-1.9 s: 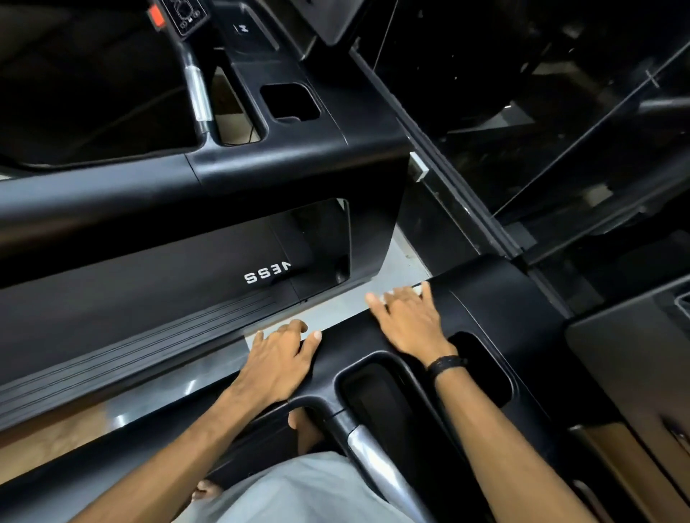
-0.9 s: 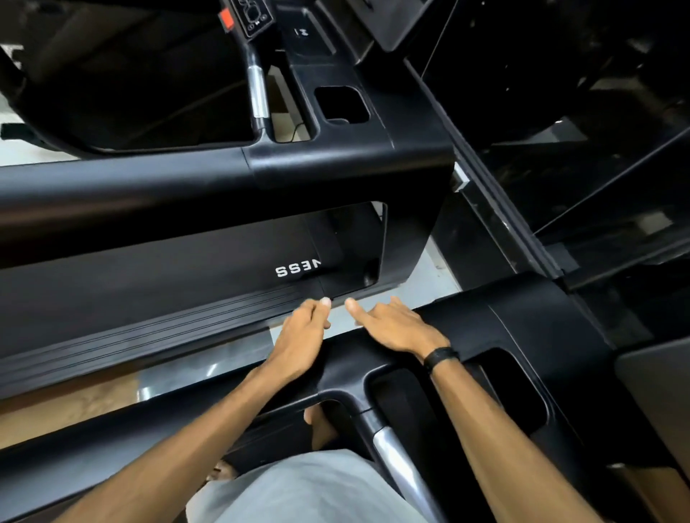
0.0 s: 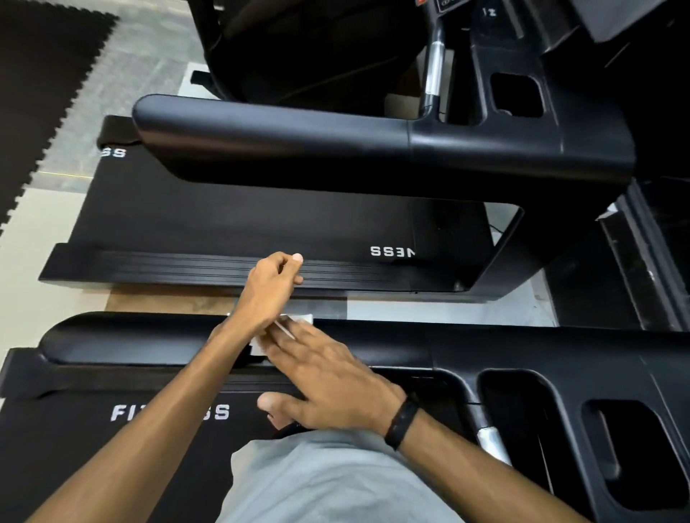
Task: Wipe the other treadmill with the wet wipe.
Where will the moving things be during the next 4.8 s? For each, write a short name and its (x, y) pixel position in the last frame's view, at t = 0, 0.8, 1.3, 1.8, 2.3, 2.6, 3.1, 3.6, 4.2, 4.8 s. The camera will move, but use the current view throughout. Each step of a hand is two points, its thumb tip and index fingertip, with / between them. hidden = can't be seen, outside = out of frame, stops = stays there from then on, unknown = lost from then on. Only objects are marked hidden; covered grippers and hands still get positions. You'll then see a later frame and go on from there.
white wet wipe: (280, 332) (544, 368) (576, 366) (580, 385) outside (621, 495) outside outside outside outside
left hand: (298, 252)/(303, 269) (427, 296)/(429, 302) (547, 334)/(545, 331) (556, 349)/(536, 343) (553, 354)/(534, 344) stops
right hand: (259, 393)/(262, 328) (550, 379)/(547, 381) (547, 396)/(566, 369) (540, 421)/(572, 377) outside (544, 486)/(580, 500) (612, 506)/outside (612, 488)/(671, 521) (628, 461)/(685, 477) (641, 391)/(689, 404)

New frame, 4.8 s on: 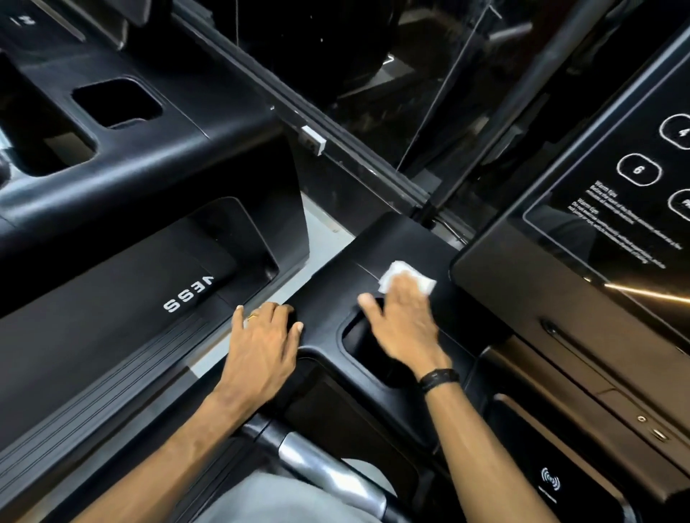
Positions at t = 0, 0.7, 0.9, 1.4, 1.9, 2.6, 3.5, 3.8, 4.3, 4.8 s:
white wet wipe: (405, 277) (352, 252) (375, 233) (356, 234) (407, 245) (455, 311) (446, 331) (428, 454) (356, 388) (316, 359)
left hand: (297, 323)/(288, 319) (288, 299)/(282, 311) (286, 299)/(282, 309) (283, 298)/(283, 308) (286, 299)/(287, 308) (284, 299)/(286, 308) (283, 300)/(283, 310) (284, 301)/(283, 308) (281, 300)/(283, 306) (278, 294)/(286, 299)
right hand: (366, 294)/(397, 272) (352, 263)/(355, 253) (335, 256)/(350, 268) (318, 246)/(338, 267) (361, 271)/(379, 249) (408, 340)/(448, 306) (445, 359)/(447, 361) (425, 454)/(438, 442) (358, 423)/(362, 387) (313, 366)/(323, 351)

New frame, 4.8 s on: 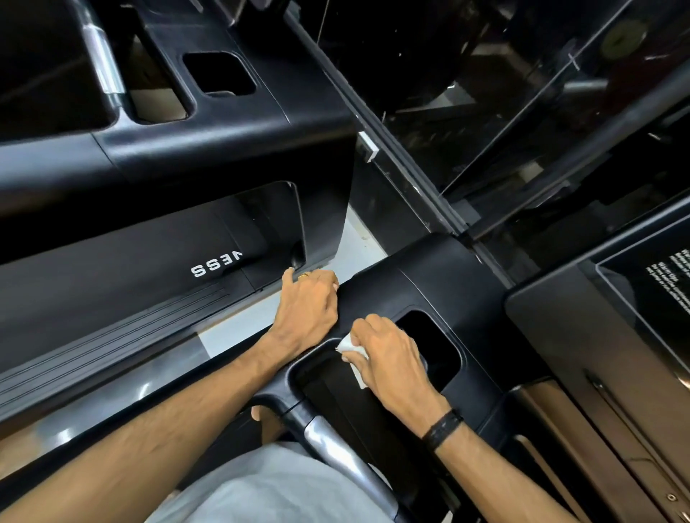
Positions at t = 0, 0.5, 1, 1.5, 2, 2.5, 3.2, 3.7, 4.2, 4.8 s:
white wet wipe: (351, 354) (280, 405) (291, 380) (285, 378) (326, 441) (398, 513) (296, 399) (324, 439) (399, 511) (381, 491)
left hand: (327, 284)/(331, 291) (271, 292)/(279, 297) (289, 341)/(272, 334) (303, 358)/(287, 319) (281, 338)/(259, 355) (270, 335)/(256, 358) (265, 337)/(257, 342) (273, 339)/(272, 339) (288, 348)/(288, 346) (281, 348)/(289, 343)
right hand: (347, 359)/(362, 348) (270, 400)/(284, 383) (294, 465)/(311, 397) (272, 436)/(314, 385) (303, 483)/(358, 431) outside/(428, 512) (241, 450)/(295, 393) (296, 479)/(339, 437) (298, 491)/outside (278, 473)/(380, 501)

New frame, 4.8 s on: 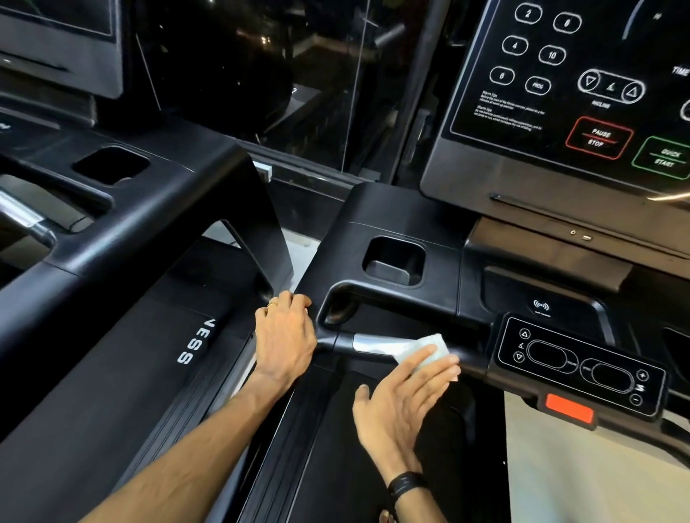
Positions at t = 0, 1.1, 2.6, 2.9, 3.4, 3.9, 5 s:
white wet wipe: (426, 350) (320, 320) (441, 345) (446, 350) (507, 316) (529, 317) (623, 388)
left hand: (301, 314)/(305, 308) (296, 317)/(303, 308) (321, 329)/(331, 312) (352, 332)/(357, 324) (471, 315)/(472, 316) (473, 315)/(484, 318) (464, 329)/(493, 305)
right hand: (357, 396)/(429, 355) (314, 378)/(329, 309) (437, 380)/(445, 345) (432, 404)/(463, 345) (483, 343)/(531, 307) (495, 346)/(549, 313) (564, 378)/(623, 389)

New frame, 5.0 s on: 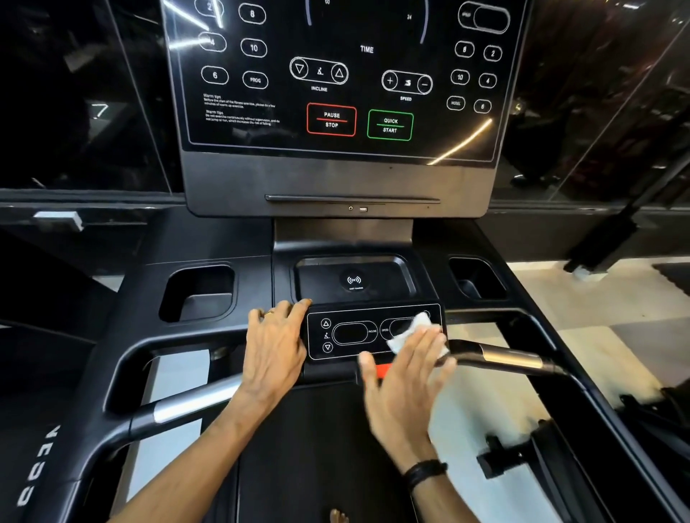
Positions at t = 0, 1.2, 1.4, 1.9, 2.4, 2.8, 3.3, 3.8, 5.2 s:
white wet wipe: (414, 333) (438, 348) (420, 354) (391, 369) (312, 373) (333, 341) (294, 318) (413, 303) (307, 345)
left hand: (281, 338)/(301, 304) (278, 335)/(299, 302) (279, 338)/(298, 304) (283, 335)/(299, 304) (281, 330)/(297, 308) (281, 332)/(295, 311) (288, 325)/(288, 303) (276, 335)/(289, 304) (261, 321)/(274, 298)
right hand: (368, 349)/(419, 332) (387, 334)/(439, 353) (367, 342)/(420, 350) (352, 401)/(402, 365) (307, 437)/(318, 369) (302, 393)/(340, 339) (286, 331)/(307, 303) (411, 302)/(412, 297) (302, 389)/(297, 346)

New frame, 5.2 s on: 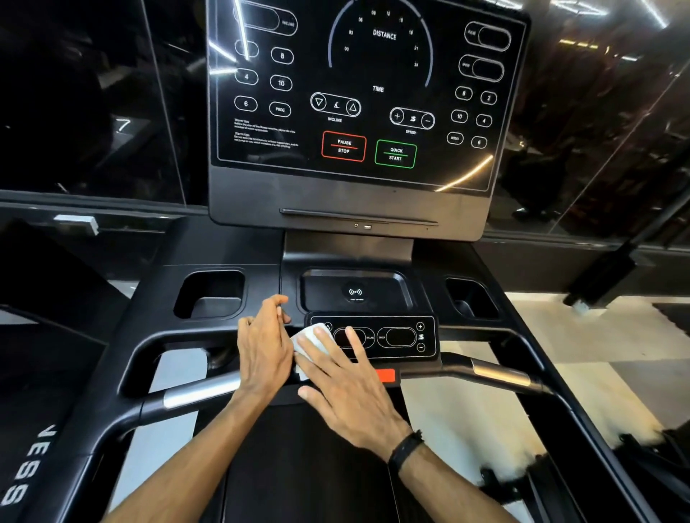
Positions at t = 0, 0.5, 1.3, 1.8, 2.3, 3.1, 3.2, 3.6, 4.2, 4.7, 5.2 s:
white wet wipe: (309, 346) (396, 314) (485, 332) (452, 357) (448, 351) (455, 353) (452, 352) (467, 359) (527, 373) (548, 369) (456, 349)
left hand: (268, 321)/(282, 301) (318, 314)/(315, 298) (448, 312)/(411, 329) (449, 310)/(419, 317) (449, 322)/(413, 322) (453, 325)/(418, 314) (455, 323)/(419, 315) (466, 325)/(422, 317) (460, 324)/(414, 332) (460, 318)/(419, 325) (457, 311)/(421, 318)
right hand: (302, 386)/(300, 346) (389, 332)/(401, 299) (480, 348)/(486, 315) (440, 381)/(455, 346) (417, 393)/(446, 348) (416, 393)/(458, 343) (411, 391)/(456, 345) (450, 336)/(481, 356) (496, 347)/(530, 370) (514, 346)/(516, 366) (476, 344)/(451, 357)

